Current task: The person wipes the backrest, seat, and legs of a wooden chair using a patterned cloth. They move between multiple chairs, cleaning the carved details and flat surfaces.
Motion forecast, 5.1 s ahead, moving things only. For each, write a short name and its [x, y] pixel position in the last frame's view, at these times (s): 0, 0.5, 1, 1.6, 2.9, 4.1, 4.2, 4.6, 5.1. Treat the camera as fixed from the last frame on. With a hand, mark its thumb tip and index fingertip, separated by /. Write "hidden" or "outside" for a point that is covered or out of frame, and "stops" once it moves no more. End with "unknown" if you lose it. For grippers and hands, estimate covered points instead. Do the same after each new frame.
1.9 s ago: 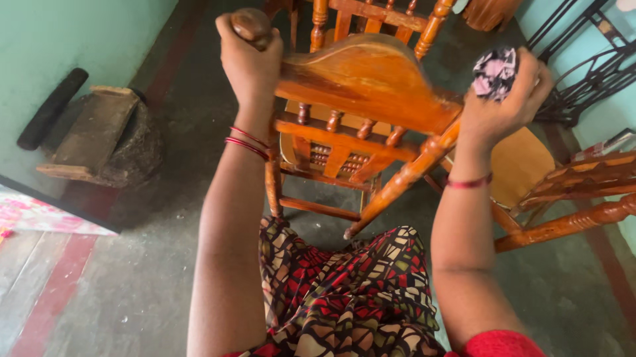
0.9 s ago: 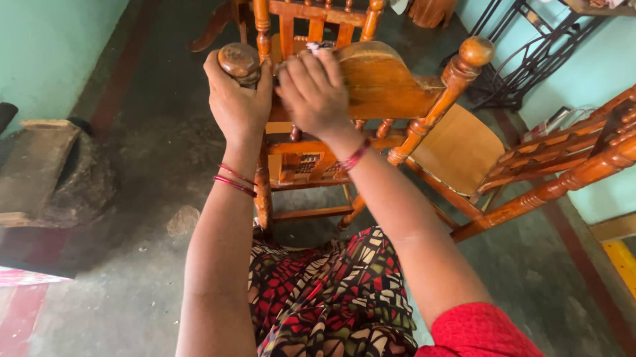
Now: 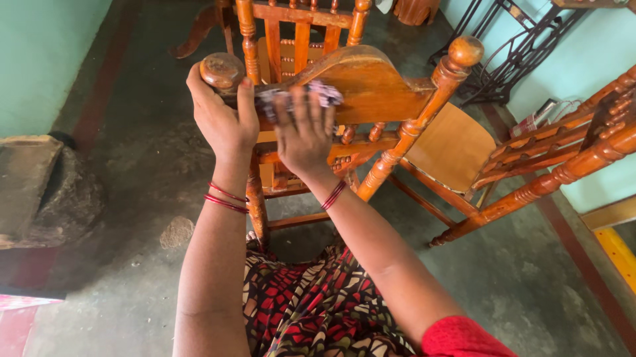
pink and black patterned cloth: [303, 96] [350, 39] [221, 103] [260, 91] [454, 69] [457, 100] [462, 99] [432, 110] [392, 169]
carved wooden chair: [320, 159] [317, 167] [312, 173] [312, 168] [334, 162] [332, 160] stops
left hand: [244, 78]/[204, 58] [209, 99]/[220, 78] [201, 102]/[208, 83] [211, 97]/[207, 80] [308, 112]/[283, 83] [305, 111]/[282, 85] [305, 111]/[281, 84] [303, 108]/[281, 80] [304, 105]/[282, 76]
right hand: [277, 119]/[280, 91] [366, 48]/[367, 50] [200, 108]/[188, 96] [265, 105]/[262, 77] [481, 45]/[467, 44] [475, 63]/[474, 59] [472, 58]/[469, 53] [434, 102]/[463, 90] [401, 162]/[411, 152]

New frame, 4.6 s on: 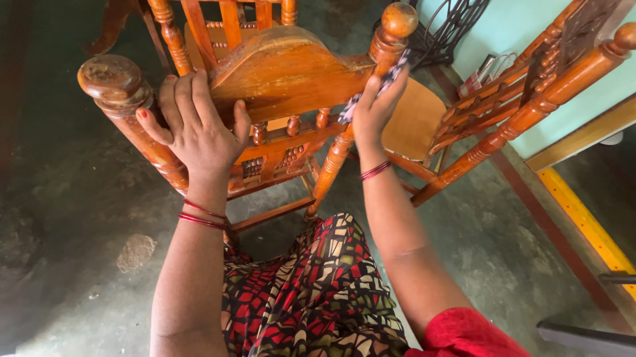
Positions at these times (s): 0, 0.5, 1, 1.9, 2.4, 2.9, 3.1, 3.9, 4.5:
pink and black patterned cloth: [376, 87] [347, 153] [301, 126] [263, 142] [335, 125] [233, 141] [234, 140] [245, 159] [311, 64]
carved wooden chair: [275, 157] [274, 155] [269, 158] [267, 155] [254, 163] [259, 160] [256, 161] [249, 171] [248, 159]
left hand: [232, 105]/[197, 77] [231, 102]/[197, 73] [235, 101]/[200, 71] [234, 104]/[205, 70] [192, 122]/[177, 101] [159, 131]/[158, 105] [161, 129]/[159, 105] [162, 132]/[150, 109] [147, 125]/[133, 110]
right hand: [376, 79]/[403, 62] [356, 145]/[364, 132] [288, 142]/[303, 126] [263, 152]/[251, 142] [333, 145]/[332, 127] [221, 163]/[211, 156] [233, 161]/[222, 150] [255, 158]/[242, 138] [288, 93]/[301, 59]

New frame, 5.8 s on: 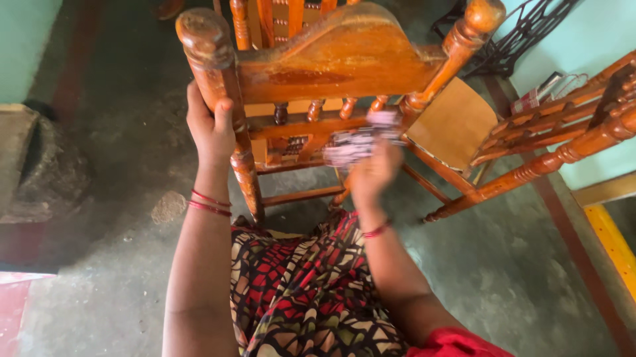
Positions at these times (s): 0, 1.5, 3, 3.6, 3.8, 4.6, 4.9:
pink and black patterned cloth: [362, 142] [400, 68] [282, 48] [309, 62] [301, 83] [282, 68] [283, 79]
carved wooden chair: [316, 139] [302, 102] [300, 116] [297, 112] stops
left hand: [227, 100]/[214, 84] [197, 61]/[203, 82] [228, 86]/[179, 70] [239, 97]/[247, 62] [242, 108]/[249, 67] [251, 108]/[248, 66] [252, 107]/[247, 66]
right hand: [366, 154]/[374, 134] [377, 64]/[392, 58] [281, 62]/[275, 53] [281, 81]/[282, 62] [292, 115]/[285, 103] [271, 96]/[267, 84] [276, 97]/[277, 96]

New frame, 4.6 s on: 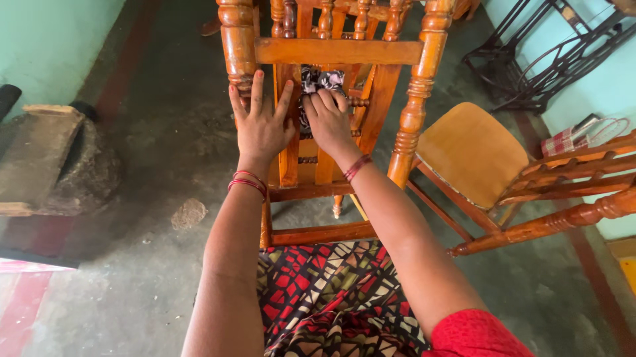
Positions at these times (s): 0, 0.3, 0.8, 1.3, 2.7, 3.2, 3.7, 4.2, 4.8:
pink and black patterned cloth: [322, 85] [322, 95] [346, 116] [394, 78] [391, 64] [406, 137] [416, 80] [419, 89] [410, 147]
right hand: [309, 111]/[307, 100] [314, 112]/[315, 111] [354, 115]/[354, 92] [395, 96]/[412, 73] [388, 64]/[387, 55] [412, 137]/[421, 127] [428, 66]/[454, 53] [397, 102]/[405, 74] [413, 150]/[421, 130]

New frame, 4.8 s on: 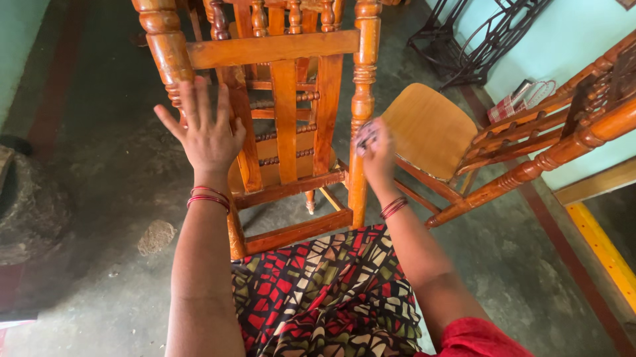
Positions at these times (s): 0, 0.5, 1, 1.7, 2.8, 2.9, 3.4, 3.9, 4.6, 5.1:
pink and black patterned cloth: [365, 137] [367, 60] [374, 70] [351, 154] [352, 145] [352, 165] [356, 151] [370, 120] [355, 111] [377, 148]
left hand: [234, 119]/[221, 89] [225, 113]/[208, 93] [234, 118]/[209, 99] [231, 120]/[209, 106] [233, 123]/[214, 108] [232, 125]/[215, 109] [224, 122]/[217, 114] [207, 119]/[209, 115] [208, 118]/[209, 111] [217, 129]/[216, 125]
right hand: [368, 139]/[372, 119] [349, 71]/[373, 53] [347, 82]/[362, 65] [344, 159]/[373, 135] [344, 158]/[346, 137] [344, 177]/[346, 157] [347, 161]/[350, 137] [358, 118]/[353, 107] [345, 122]/[350, 99] [364, 152]/[372, 143]

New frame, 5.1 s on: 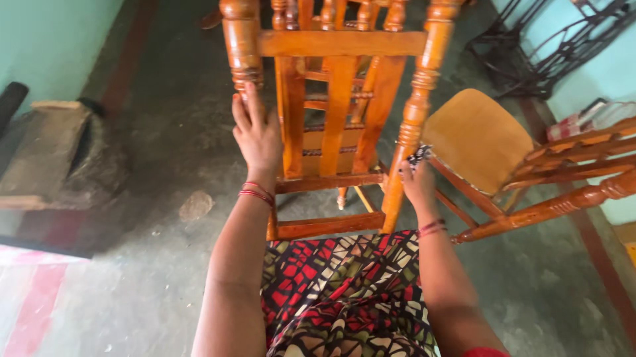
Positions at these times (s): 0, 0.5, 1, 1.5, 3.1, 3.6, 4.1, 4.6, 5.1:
pink and black patterned cloth: [417, 157] [305, 110] [213, 35] outside hidden [227, 35] [236, 36] [237, 21] [237, 81]
carved wooden chair: [336, 117] [334, 125] [326, 133] [331, 127] [332, 134] stops
left hand: [270, 116]/[270, 112] [282, 127]/[266, 101] [229, 50]/[201, 26] [268, 13]/[235, 0] unknown
right hand: [404, 159]/[413, 151] [304, 109]/[308, 84] [299, 56]/[303, 33] [309, 49]/[319, 40] [308, 62]/[320, 47] stops

